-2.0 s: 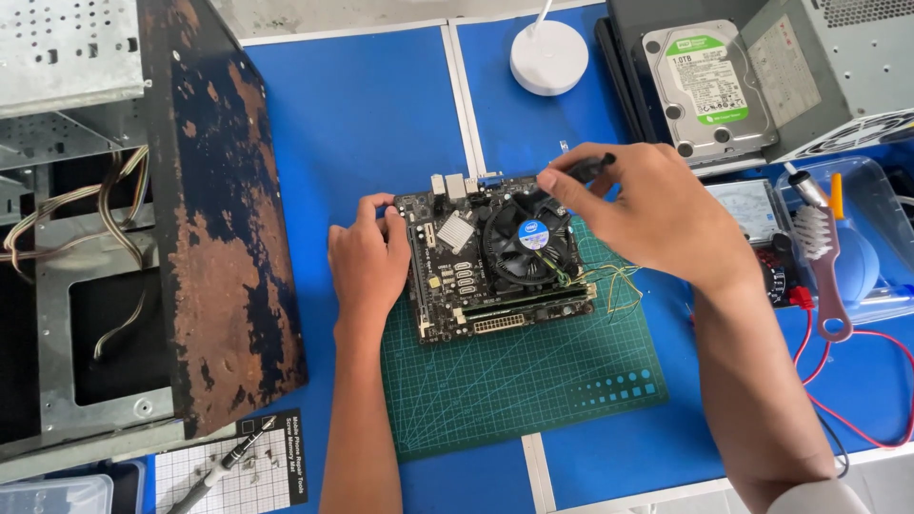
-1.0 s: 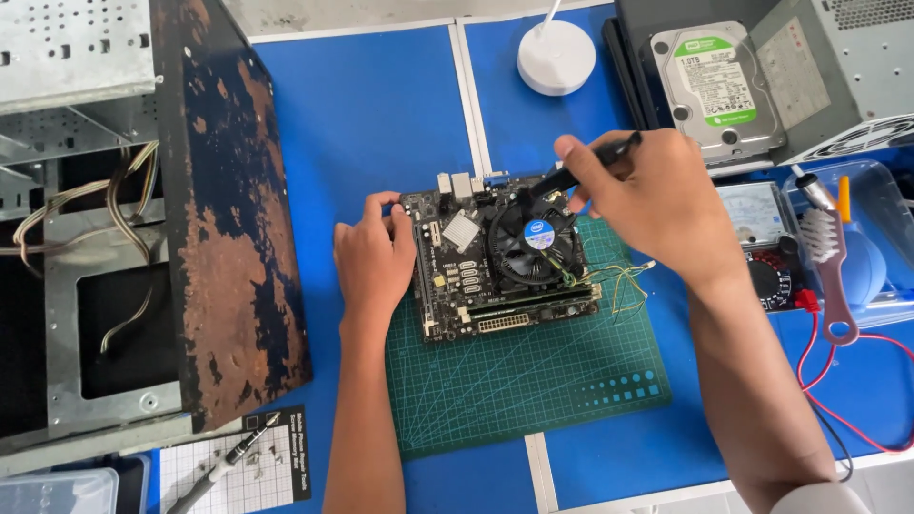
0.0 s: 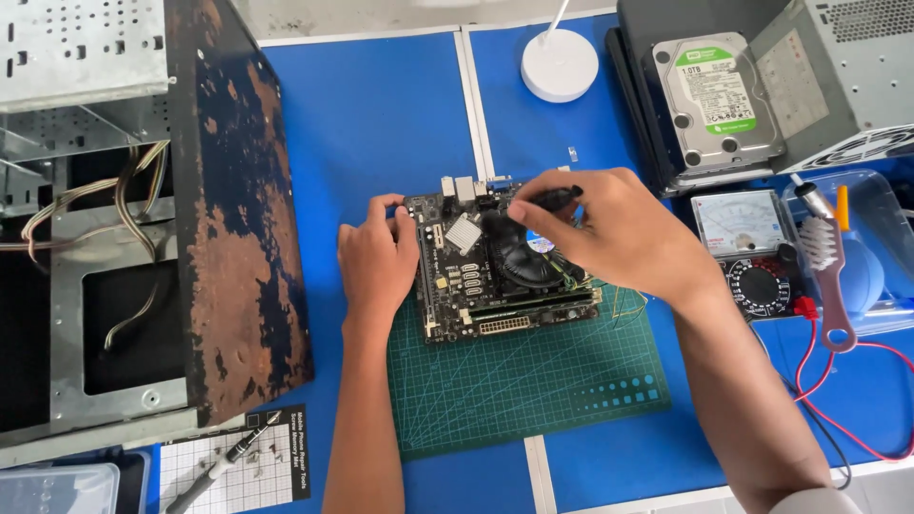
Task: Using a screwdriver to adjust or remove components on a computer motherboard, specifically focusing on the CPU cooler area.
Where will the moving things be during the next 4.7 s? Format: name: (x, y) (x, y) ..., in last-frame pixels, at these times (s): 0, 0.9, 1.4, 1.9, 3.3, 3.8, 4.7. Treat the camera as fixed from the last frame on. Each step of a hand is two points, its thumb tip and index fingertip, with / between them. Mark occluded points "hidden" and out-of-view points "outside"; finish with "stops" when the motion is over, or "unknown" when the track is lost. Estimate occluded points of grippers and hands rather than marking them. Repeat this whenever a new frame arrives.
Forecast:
black pen-shaped cleaning brush: (540, 204) (521, 248) (496, 224) (489, 233) (485, 214) (454, 239) (445, 248)
right hand: (513, 213)/(512, 216) (487, 264)/(498, 269) (478, 241)/(485, 242) (471, 256)/(488, 263) (486, 229)/(491, 225) (448, 257)/(448, 242) (449, 270)/(439, 253)

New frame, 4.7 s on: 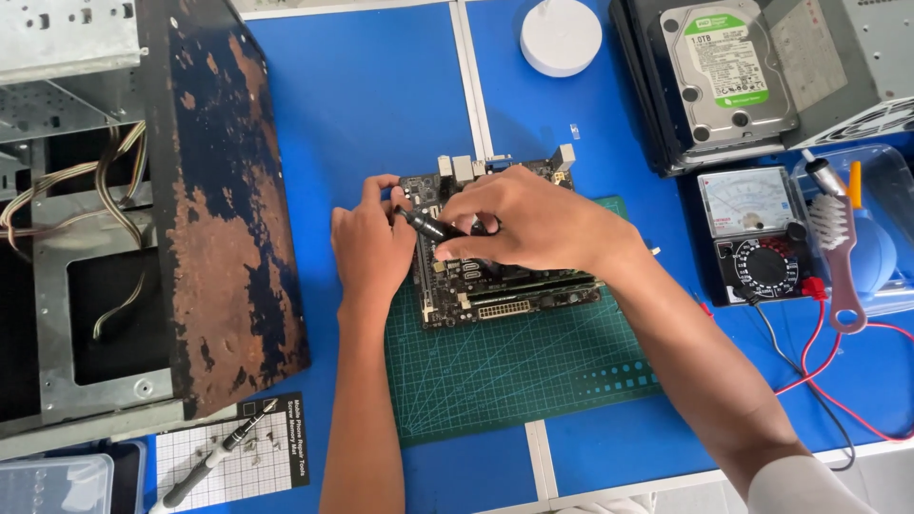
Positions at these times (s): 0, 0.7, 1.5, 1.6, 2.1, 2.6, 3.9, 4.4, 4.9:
black pen-shaped cleaning brush: (443, 231) (442, 224) (443, 229) (443, 215) (445, 215) (445, 220) (482, 168) (487, 168) (492, 168)
right hand: (447, 254)/(436, 236) (444, 243)/(437, 229) (443, 247)/(438, 237) (445, 228)/(437, 213) (441, 231)/(438, 219) (449, 235)/(439, 225) (477, 182)/(481, 166) (484, 184)/(487, 165) (488, 184)/(497, 169)

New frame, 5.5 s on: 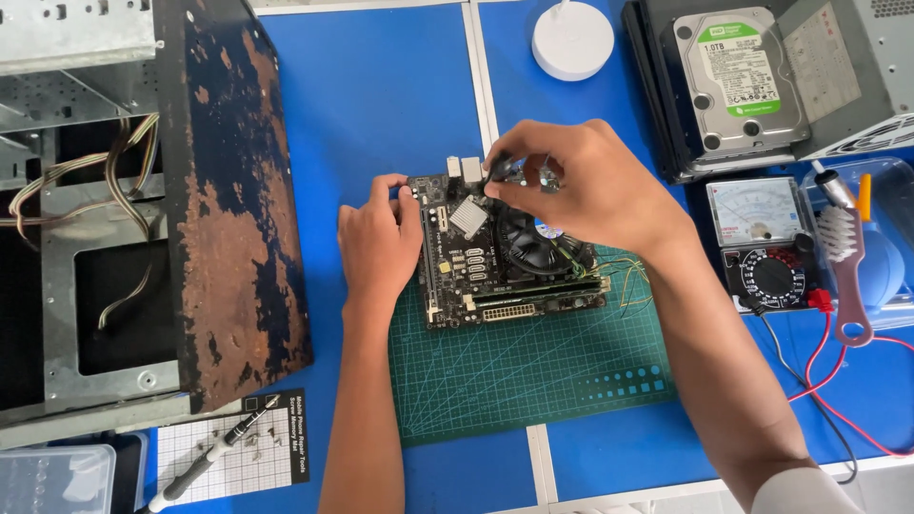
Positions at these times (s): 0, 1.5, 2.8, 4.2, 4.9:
black pen-shaped cleaning brush: (498, 173) (494, 244) (490, 247) (448, 233) (449, 261)
right hand: (498, 194)/(490, 170) (492, 262)/(480, 249) (488, 267)/(480, 249) (447, 247)/(437, 231) (456, 282)/(452, 264)

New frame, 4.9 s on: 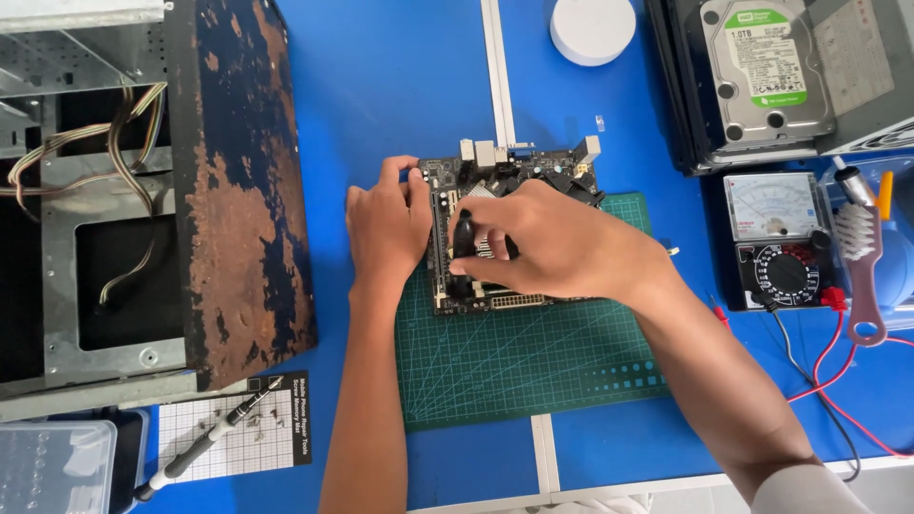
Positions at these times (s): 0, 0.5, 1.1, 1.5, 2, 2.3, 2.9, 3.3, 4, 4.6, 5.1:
black pen-shaped cleaning brush: (463, 246) (466, 260) (491, 232) (494, 233) (525, 221) (508, 222) (571, 233) (591, 238) (517, 249) (518, 230) (507, 240)
right hand: (469, 267)/(466, 248) (466, 285)/(453, 275) (492, 259)/(477, 255) (491, 259)/(487, 252) (511, 236)/(533, 238) (498, 250)/(498, 249) (553, 256)/(564, 264) (578, 262)/(577, 266) (492, 280)/(498, 275) (495, 250)/(505, 244) (487, 263)/(491, 257)

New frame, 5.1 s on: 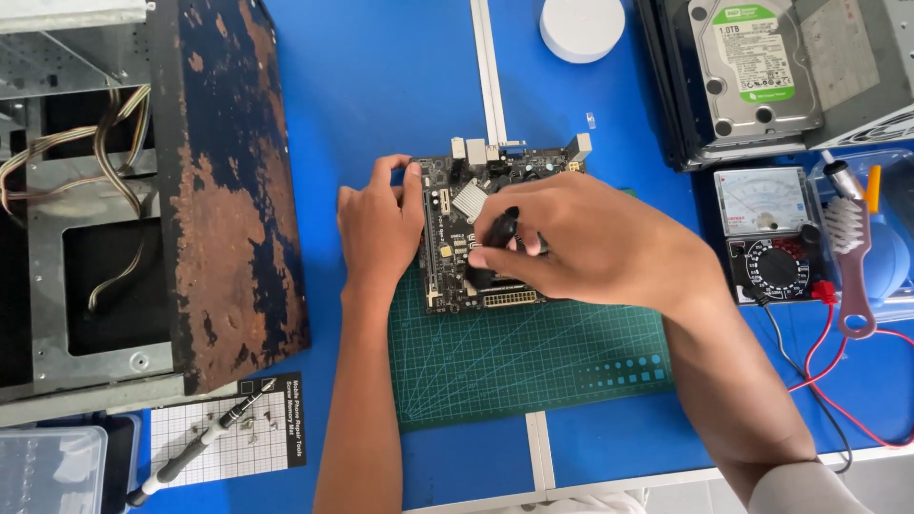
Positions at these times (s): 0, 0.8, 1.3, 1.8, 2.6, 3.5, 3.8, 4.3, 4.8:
black pen-shaped cleaning brush: (497, 238) (483, 256) (482, 253) (484, 256) (463, 257) (461, 271) (460, 277) (466, 263) (481, 264)
right hand: (477, 262)/(482, 256) (465, 279)/(480, 277) (454, 275)/(470, 281) (450, 287)/(466, 298) (439, 267)/(449, 284) (435, 285)/(443, 302) (434, 296)/(445, 312) (441, 276)/(449, 291) (457, 276)/(462, 294)

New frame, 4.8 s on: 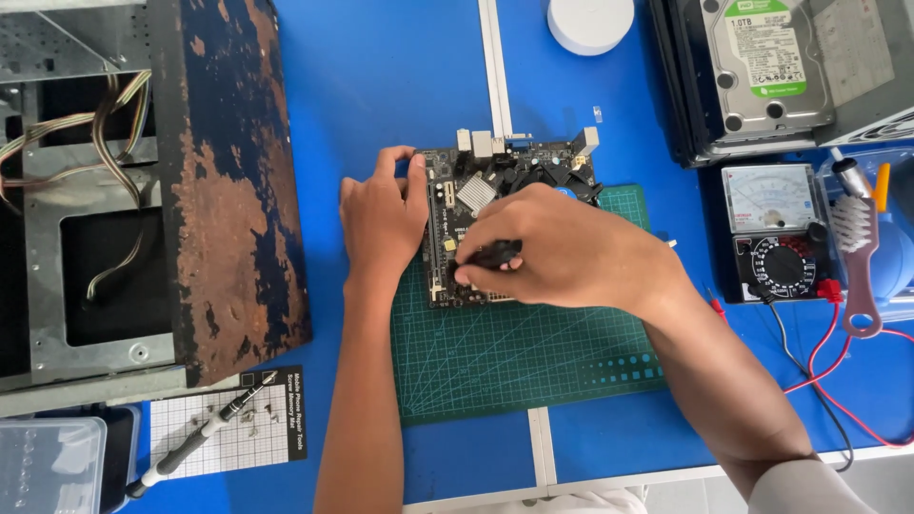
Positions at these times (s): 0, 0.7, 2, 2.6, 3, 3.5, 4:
black pen-shaped cleaning brush: (487, 257) (498, 261) (547, 265) (568, 256) (574, 257) (595, 248) (615, 241)
right hand: (463, 269)/(467, 287) (477, 271)/(471, 286) (513, 254)/(507, 261) (524, 251)/(534, 274) (531, 245)/(536, 264) (544, 248)/(552, 276) (566, 235)/(580, 268)

